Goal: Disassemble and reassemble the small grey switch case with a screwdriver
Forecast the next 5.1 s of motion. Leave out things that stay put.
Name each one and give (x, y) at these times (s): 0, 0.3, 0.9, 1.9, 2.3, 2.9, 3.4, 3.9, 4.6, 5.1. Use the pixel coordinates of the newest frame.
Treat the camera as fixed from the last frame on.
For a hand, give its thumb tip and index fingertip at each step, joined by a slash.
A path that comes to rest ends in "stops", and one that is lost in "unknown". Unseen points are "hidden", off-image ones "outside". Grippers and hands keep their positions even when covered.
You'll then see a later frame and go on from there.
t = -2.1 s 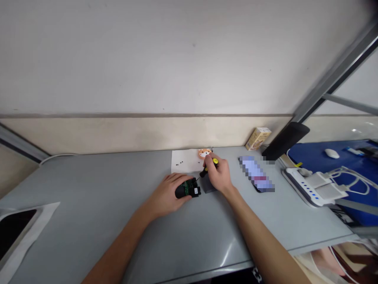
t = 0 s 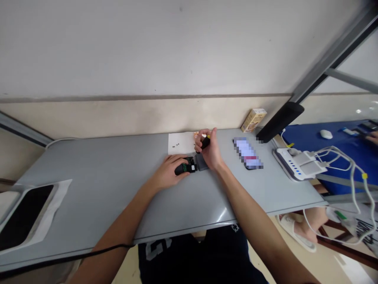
black and yellow screwdriver: (204, 144) (201, 147) (204, 146) (204, 147) (203, 147) (200, 146) (209, 137) (199, 143) stops
left hand: (188, 173)/(189, 166) (189, 172)/(189, 165) (189, 172)/(190, 166) (188, 171)/(190, 165) (189, 171)/(190, 165) (188, 172)/(189, 165) (179, 161)/(182, 160) (177, 157)/(178, 153) (176, 157)/(177, 158) (177, 158)/(177, 159)
right hand: (209, 129)/(201, 137) (199, 135)/(202, 140) (201, 133)/(203, 140) (205, 131)/(203, 139) (201, 135)/(206, 141) (199, 136)/(198, 138) (210, 130)/(211, 134) (203, 132)/(202, 138) stops

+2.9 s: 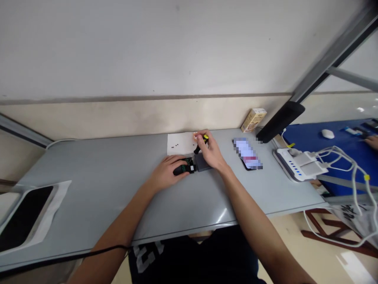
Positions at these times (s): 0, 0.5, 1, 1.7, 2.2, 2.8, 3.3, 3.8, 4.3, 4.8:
black and yellow screwdriver: (199, 147) (208, 138) (198, 144) (197, 146) (197, 146) (198, 146) (197, 147) (197, 146) (196, 147) (194, 149)
left hand: (187, 173)/(188, 166) (178, 162)/(181, 161) (176, 158)/(177, 154) (175, 158)/(176, 159) (176, 159)/(176, 160) (174, 159)/(175, 160) (173, 158)/(174, 159) (174, 159)/(175, 160) (166, 160)/(172, 156) (169, 161)/(174, 162)
right hand: (197, 137)/(197, 139) (209, 131)/(210, 134) (202, 133)/(201, 139) (200, 134)/(199, 140) (200, 134)/(199, 140) (201, 134)/(200, 140) (199, 135)/(199, 142) (199, 135)/(199, 141) (198, 137)/(198, 142) (195, 140)/(196, 144)

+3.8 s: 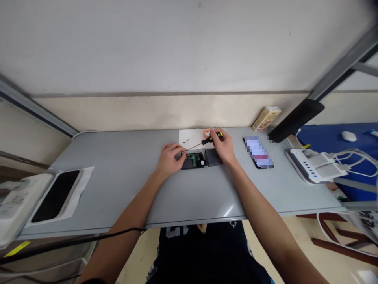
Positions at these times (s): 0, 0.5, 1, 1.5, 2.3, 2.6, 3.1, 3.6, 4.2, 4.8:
black and yellow screwdriver: (208, 140) (207, 141) (206, 143) (199, 145) (188, 137) (193, 134) (197, 139) (198, 139) (199, 140) (195, 140)
left hand: (185, 152)/(186, 153) (177, 153)/(183, 149) (180, 154)/(185, 155) (182, 155)/(187, 157) stops
right hand: (211, 130)/(210, 136) (210, 131)/(209, 136) (207, 134)/(207, 138) (197, 136)/(200, 139) (181, 128)/(189, 134) (187, 124)/(187, 127) (194, 125)/(200, 132) (197, 125)/(200, 132) (198, 124)/(202, 132) (191, 130)/(192, 130)

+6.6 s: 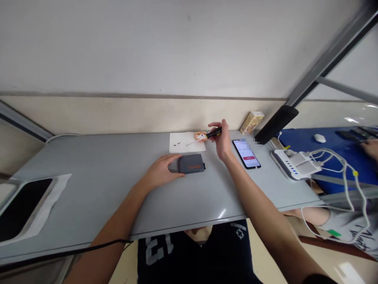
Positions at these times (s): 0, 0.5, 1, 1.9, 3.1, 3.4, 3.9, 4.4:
black and yellow screwdriver: (210, 135) (198, 141) (202, 141) (200, 147) (202, 140) (208, 139) (216, 143) (215, 146)
switch base with green circuit board: (191, 164) (189, 159) (188, 158) (188, 158) (186, 157) (185, 158) (189, 157) (189, 158)
grey switch case cover: (192, 163) (189, 157) (187, 155) (188, 155) (185, 155) (185, 155) (189, 156) (189, 157)
left hand: (184, 174)/(183, 156) (177, 158)/(180, 158) (175, 153)/(177, 153) (175, 159)/(178, 157) (173, 158)/(175, 158) (173, 159)/(176, 156) (190, 157)/(192, 154) (190, 157)/(193, 155)
right hand: (223, 120)/(209, 129) (202, 136)/(198, 142) (211, 133)/(202, 140) (208, 135)/(202, 144) (209, 135)/(202, 138) (217, 131)/(210, 137) (222, 136)/(221, 140) (219, 137)/(219, 140)

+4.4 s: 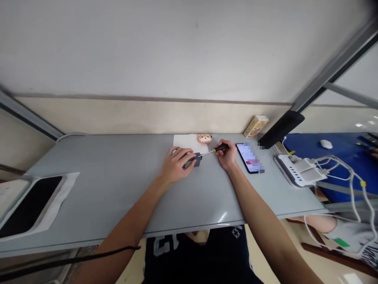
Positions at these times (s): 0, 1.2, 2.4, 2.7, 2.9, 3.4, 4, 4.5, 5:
black and yellow screwdriver: (218, 149) (198, 147) (214, 142) (216, 142) (217, 143) (215, 148) (211, 150) (212, 148) (197, 147)
switch base with green circuit board: (192, 161) (199, 164) (200, 167) (199, 166) (199, 165) (197, 162) stops
grey switch case cover: (192, 160) (199, 162) (200, 167) (199, 166) (199, 166) (197, 162) stops
left hand: (193, 160)/(196, 158) (194, 166)/(206, 160) (194, 165)/(194, 159) (194, 176)/(196, 158) (194, 173)/(192, 159) (189, 155)/(189, 163) (182, 157)/(189, 157) (181, 157)/(189, 159) (193, 166)/(202, 164)
right hand: (222, 141)/(222, 144) (203, 147)/(198, 146) (227, 134)/(217, 140) (227, 134)/(219, 140) (228, 135)/(221, 141) (222, 138)/(221, 143) (216, 140)/(213, 145) (217, 139)/(213, 145) (203, 144)/(198, 145)

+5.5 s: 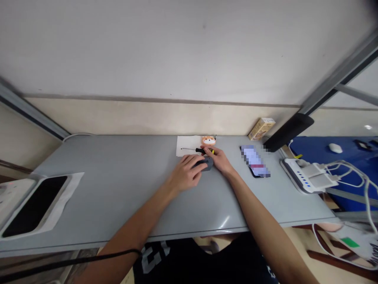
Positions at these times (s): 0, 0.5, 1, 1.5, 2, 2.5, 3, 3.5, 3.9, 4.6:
black and yellow screwdriver: (200, 150) (204, 147) (222, 150) (222, 150) (222, 151) (222, 151) (222, 151) (226, 150) (230, 145) (229, 143)
switch base with green circuit board: (203, 164) (198, 163) (195, 163) stops
grey switch case cover: (203, 164) (198, 163) (195, 163) stops
left hand: (198, 169)/(208, 167) (192, 165)/(200, 166) (192, 162)/(198, 159) (194, 161)/(200, 157) (193, 161)/(199, 157) (193, 161)/(199, 156) (194, 161)/(200, 156) (194, 161)/(201, 157) (185, 157)/(187, 153) (188, 163)/(187, 155)
right hand: (205, 149)/(200, 148) (212, 144)/(206, 145) (229, 139)/(227, 146) (228, 141)/(228, 147) (228, 141)/(228, 147) (229, 140)/(228, 148) (227, 141)/(228, 147) (232, 140)/(233, 147) (241, 137)/(235, 143) (238, 137)/(234, 143)

